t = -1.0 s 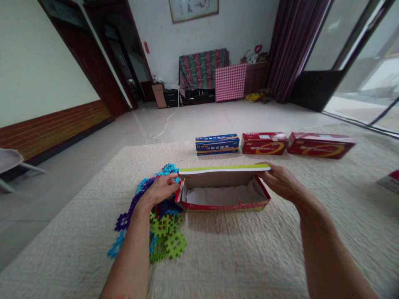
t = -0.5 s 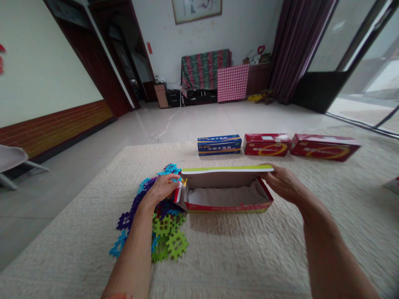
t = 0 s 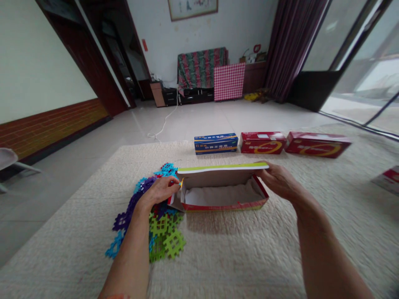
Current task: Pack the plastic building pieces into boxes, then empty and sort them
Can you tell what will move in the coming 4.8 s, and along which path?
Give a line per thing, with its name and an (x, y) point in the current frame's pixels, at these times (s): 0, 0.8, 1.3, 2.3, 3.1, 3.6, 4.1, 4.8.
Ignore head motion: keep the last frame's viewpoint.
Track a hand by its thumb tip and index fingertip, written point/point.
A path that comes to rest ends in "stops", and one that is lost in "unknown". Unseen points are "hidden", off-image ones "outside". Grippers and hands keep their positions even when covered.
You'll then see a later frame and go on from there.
left hand: (177, 186)/(180, 186) (179, 184)/(178, 183) (184, 183)/(187, 179) (186, 186)/(180, 194) (185, 187)/(186, 189) (186, 193)/(191, 181) (181, 190)/(186, 184) (183, 183)/(185, 186)
right hand: (254, 167)/(251, 170) (253, 164)/(250, 172) (253, 163)/(251, 171) (264, 170)/(257, 174) (260, 170)/(256, 172) (261, 189)/(255, 180) (258, 166)/(256, 172) (255, 165)/(253, 169)

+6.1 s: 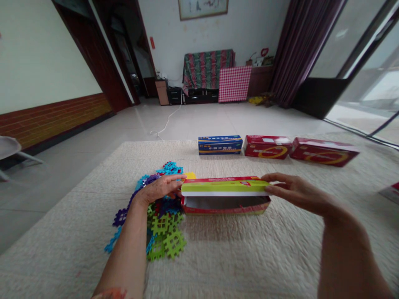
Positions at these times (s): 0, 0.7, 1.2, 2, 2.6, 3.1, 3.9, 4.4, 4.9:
red and lime-green cardboard box: (225, 194) (226, 194) (226, 195) (224, 196) (223, 195) (224, 196) (182, 149) (168, 146) (169, 148)
left hand: (184, 184)/(189, 179) (185, 200)/(193, 179) (186, 204)/(192, 183) (189, 198)/(192, 184) (190, 210)/(192, 179) (197, 210)/(190, 179) (160, 156)/(154, 143) (154, 150)/(151, 144) (163, 159)/(162, 156)
right hand: (265, 188)/(259, 183) (263, 190)/(258, 183) (264, 196)/(259, 186) (263, 194)/(260, 188) (269, 183)/(267, 193) (272, 203)/(261, 200) (214, 168)/(211, 158) (189, 160)/(186, 152) (193, 167)/(192, 164)

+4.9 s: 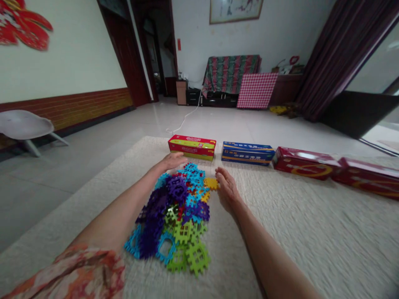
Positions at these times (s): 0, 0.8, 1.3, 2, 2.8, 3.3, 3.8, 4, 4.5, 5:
pile of colorful plastic building pieces: (175, 212) (165, 214) (153, 204) (151, 204) (159, 189) (148, 196) (137, 203) (131, 207) (131, 224) (126, 220)
pair of lime-green plastic pieces: (189, 257) (189, 257) (189, 257) (189, 257) (189, 257) (189, 257) (189, 257) (189, 257) (194, 250) hidden
left hand: (187, 159)/(185, 155) (203, 215)/(202, 215) (179, 205)/(181, 204) (169, 205)/(172, 203) (220, 185)/(215, 172) unknown
right hand: (219, 173)/(216, 169) (233, 218)/(228, 207) (233, 218)/(228, 209) (234, 218)/(226, 210) (241, 217)/(232, 213) (237, 214)/(230, 210) (241, 217)/(233, 213) (241, 217)/(233, 212) (243, 221)/(235, 215) (243, 220)/(235, 214)

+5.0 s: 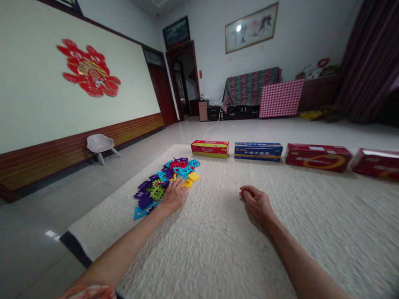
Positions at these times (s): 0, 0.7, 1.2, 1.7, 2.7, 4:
pile of colorful plastic building pieces: (165, 183) (165, 183) (164, 182) (173, 186) (183, 182) (204, 192)
left hand: (184, 192)/(188, 190) (205, 168)/(201, 167) (200, 176)/(200, 174) (171, 154)/(170, 158) (207, 162)/(209, 162) (292, 172)/(292, 172)
right hand: (244, 191)/(240, 190) (243, 189)/(240, 190) (243, 190)/(240, 190) (241, 189)/(240, 190) (243, 189)/(240, 190) (365, 228)/(351, 221)

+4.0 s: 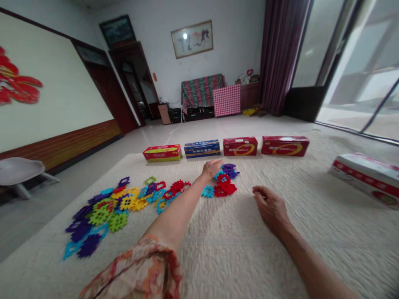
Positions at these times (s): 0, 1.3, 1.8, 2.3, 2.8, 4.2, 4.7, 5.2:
pile of colorful plastic building pieces: (147, 199) (130, 203) (135, 201) (156, 198) (183, 191) (200, 193) stops
left hand: (221, 162)/(222, 162) (98, 191)/(101, 190) (114, 182)/(120, 180) (140, 172)/(144, 172) (173, 163)/(174, 164) (148, 170)/(147, 172) (186, 165)/(186, 165) (106, 196)/(105, 196)

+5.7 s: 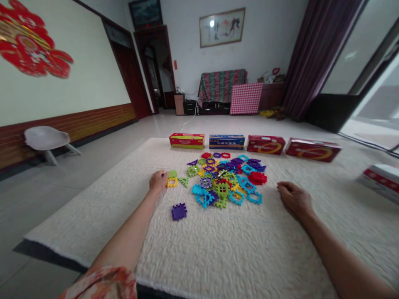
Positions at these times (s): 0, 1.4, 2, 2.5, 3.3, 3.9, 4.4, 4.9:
pile of colorful plastic building pieces: (224, 179) (231, 180) (230, 181) (233, 180) stops
left hand: (166, 173)/(164, 172) (218, 160)/(217, 157) (203, 222)/(198, 191) (216, 210)/(211, 182) (216, 209)/(212, 183) (214, 206)/(213, 186) (213, 206)/(213, 187) (217, 204)/(216, 185)
right hand: (281, 186)/(278, 186) (274, 184)/(272, 181) (269, 184)/(267, 181) (265, 182)/(264, 178) (264, 181)/(264, 174) (260, 181)/(260, 176) (262, 189)/(260, 181) (255, 202)/(256, 183)

